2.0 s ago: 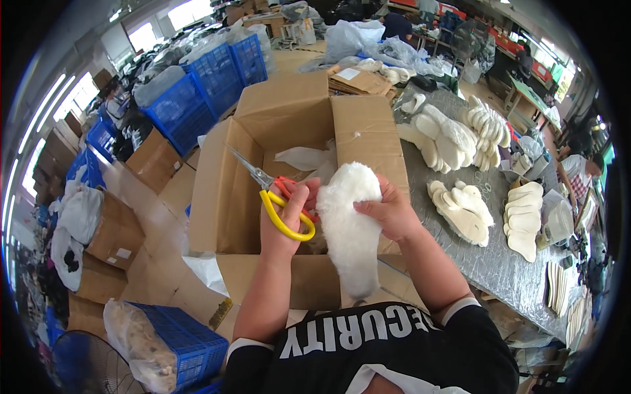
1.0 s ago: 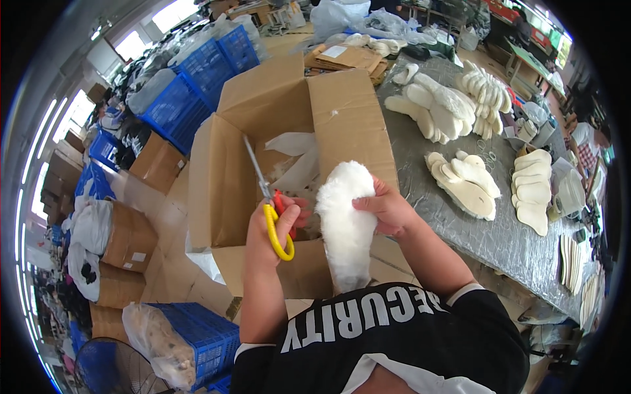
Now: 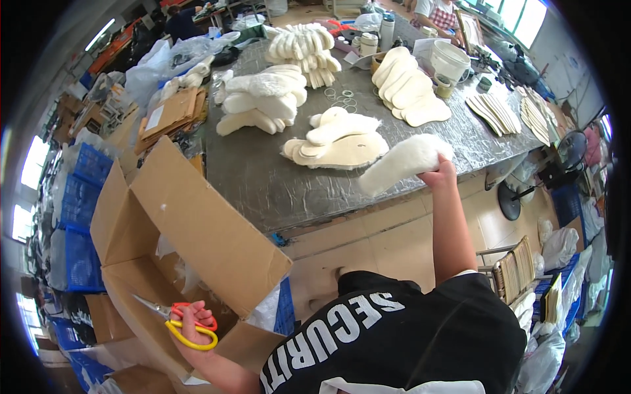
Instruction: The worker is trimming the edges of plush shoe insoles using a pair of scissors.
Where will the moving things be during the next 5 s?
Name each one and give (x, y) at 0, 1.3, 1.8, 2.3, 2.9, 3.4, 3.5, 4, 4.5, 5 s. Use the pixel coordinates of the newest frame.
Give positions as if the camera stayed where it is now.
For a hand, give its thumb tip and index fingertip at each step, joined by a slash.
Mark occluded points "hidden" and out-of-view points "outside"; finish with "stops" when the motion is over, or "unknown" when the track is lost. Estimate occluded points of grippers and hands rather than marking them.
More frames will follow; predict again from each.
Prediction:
scissors with yellow and red handles: (177, 318) (306, 184) (326, 201) (239, 276) (206, 335) (206, 327) (207, 325) (211, 327) (211, 325) (203, 326)
white plush insole: (404, 163) (405, 184) stops
white plush insole: (344, 128) (330, 135) (345, 177) (259, 204) (220, 259) (213, 276) (214, 277) (224, 281) (223, 281) (216, 279)
left hand: (182, 307)/(188, 306) (318, 188)/(296, 181) (339, 208)/(314, 203) (258, 278)/(247, 287) (217, 336)/(231, 335) (218, 344)/(204, 337) (218, 341)/(202, 335) (220, 339)/(209, 336) (220, 340)/(215, 337) (210, 337)/(204, 335)
right hand: (438, 153)/(424, 148) (345, 110)/(339, 96) (345, 156)/(333, 146) (233, 204)/(213, 208) (189, 280)/(176, 285) (190, 287)/(178, 297) (192, 289)/(179, 299) (197, 297)/(184, 301) (195, 297)/(182, 299) (188, 294)/(177, 297)

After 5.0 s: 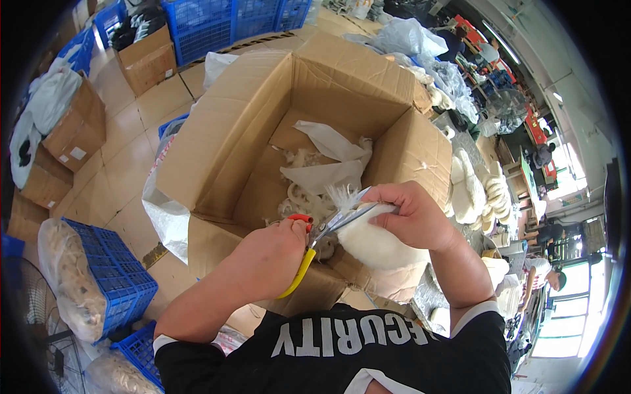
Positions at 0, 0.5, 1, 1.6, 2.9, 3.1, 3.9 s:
scissors with yellow and red handles: (314, 238) (289, 219) (316, 206) (325, 209) (343, 256) (347, 266) (331, 294)
white plush insole: (380, 237) (372, 227) (376, 229) (411, 225) (416, 265) (414, 274) (395, 299)
left hand: (306, 254)/(294, 240) (311, 245)/(310, 252) (343, 233)/(336, 214) (370, 242)/(357, 220) (344, 271)/(326, 251) (345, 284)/(327, 266) (324, 315)/(310, 290)
right hand: (374, 221)/(359, 205) (377, 218)/(362, 204) (390, 238)/(381, 219) (396, 253)/(394, 253) (416, 248)/(419, 226) (418, 256)/(422, 233) (397, 290)/(396, 275)

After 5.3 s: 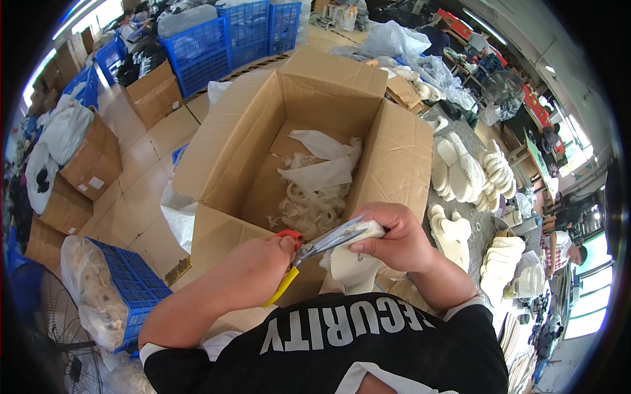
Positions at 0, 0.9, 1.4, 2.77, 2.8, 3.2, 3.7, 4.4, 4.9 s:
scissors with yellow and red handles: (301, 255) (274, 238) (273, 244) (267, 198) (266, 197) (224, 195) (189, 208) (221, 217) (203, 253)
white plush insole: (355, 258) (330, 248) (327, 248) (319, 251) (319, 251) (331, 233) (512, 259) (473, 302) (473, 302)
white plush insole: hidden hidden hidden hidden hidden (447, 226) (447, 226) (444, 227) (462, 219)
left hand: (283, 268)/(281, 255) (265, 250)/(256, 247) (268, 260)/(258, 255) (291, 224)/(283, 204) (291, 223)/(283, 203) (237, 187)/(239, 185) (171, 186)/(174, 176) (212, 192)/(212, 192) (206, 240)/(196, 225)
right hand: (351, 248)/(350, 237) (308, 231)/(302, 224) (302, 230)/(300, 225) (308, 234)/(308, 227) (309, 234)/(309, 225) (343, 220)/(342, 204) (506, 270)/(511, 262) (462, 241)/(464, 246) (472, 227)/(468, 220)

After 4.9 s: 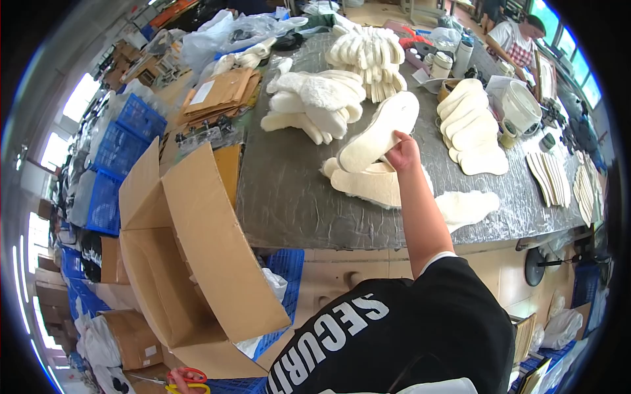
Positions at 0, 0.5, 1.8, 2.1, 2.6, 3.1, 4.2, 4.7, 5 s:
scissors with yellow and red handles: (180, 380) (228, 263) (330, 311) (358, 314) (359, 321) (331, 296) (306, 256) (336, 268) (344, 263)
white plush insole: (380, 133) (316, 165) (368, 276) (393, 286) (397, 280) (369, 289) (335, 200) (403, 205) (390, 216)
left hand: (172, 376)/(168, 368) (263, 263)/(243, 254) (340, 322)/(323, 309) (365, 326)/(343, 315) (365, 328)/(348, 310) (361, 306)/(346, 296) (337, 250)/(319, 232) (352, 271)/(342, 264) (367, 268)/(350, 261)
right hand: (394, 132)/(385, 129) (343, 161)/(323, 152) (370, 278)/(363, 268) (393, 285)/(388, 275) (398, 284)/(393, 278) (370, 297)/(361, 284) (381, 263)/(345, 233) (386, 220)/(382, 207) (382, 237)/(376, 221)

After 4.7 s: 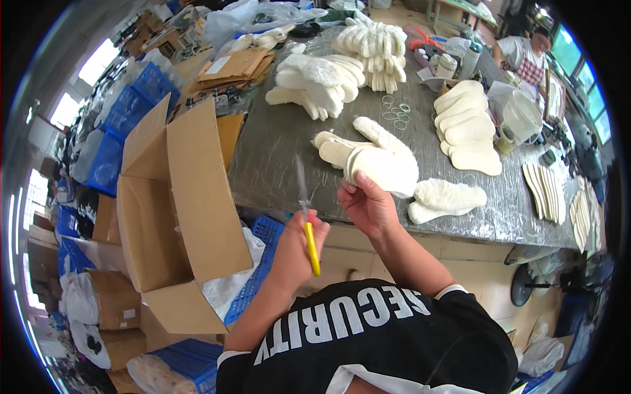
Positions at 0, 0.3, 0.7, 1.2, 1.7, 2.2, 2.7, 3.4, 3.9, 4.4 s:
scissors with yellow and red handles: (308, 219) (315, 212) (294, 203) (335, 236) (338, 228) (337, 231) (334, 237) (323, 244) (323, 245) (329, 244)
white plush insole: (381, 170) (364, 179) (343, 198) (369, 181) (364, 183) (363, 187) (364, 190) (361, 196) (362, 199) (364, 201)
left hand: (322, 222)/(315, 218) (336, 219)/(321, 211) (327, 212)/(310, 206) (344, 244)/(335, 241) (343, 247)/(338, 236) (341, 250)/(337, 244) (337, 253)/(332, 251) (330, 258)/(323, 258) (325, 261)/(319, 254) (333, 265)/(328, 261)
right hand: (360, 175)/(358, 165) (353, 189)/(350, 177) (349, 208)/(335, 189) (359, 183)/(360, 167) (352, 192)/(355, 174) (350, 197)/(352, 180) (350, 200)/(354, 181) (346, 210)/(348, 187) stops

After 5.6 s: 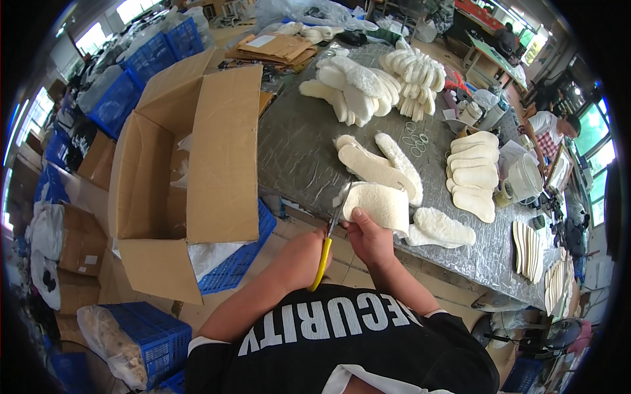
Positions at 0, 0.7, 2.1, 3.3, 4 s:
scissors with yellow and red handles: (328, 236) (316, 243) (165, 249) (166, 243) (161, 254)
white plush insole: (376, 206) (375, 206) (196, 169) (191, 178) (193, 187)
left hand: (326, 254)/(323, 244) (318, 258)/(312, 251) (168, 261)/(180, 258) (163, 259)/(161, 256) (160, 268)/(155, 270)
right hand: (357, 212)/(358, 196) (352, 218)/(351, 201) (184, 210)/(183, 194) (174, 216)/(178, 195) (176, 231)/(180, 207)

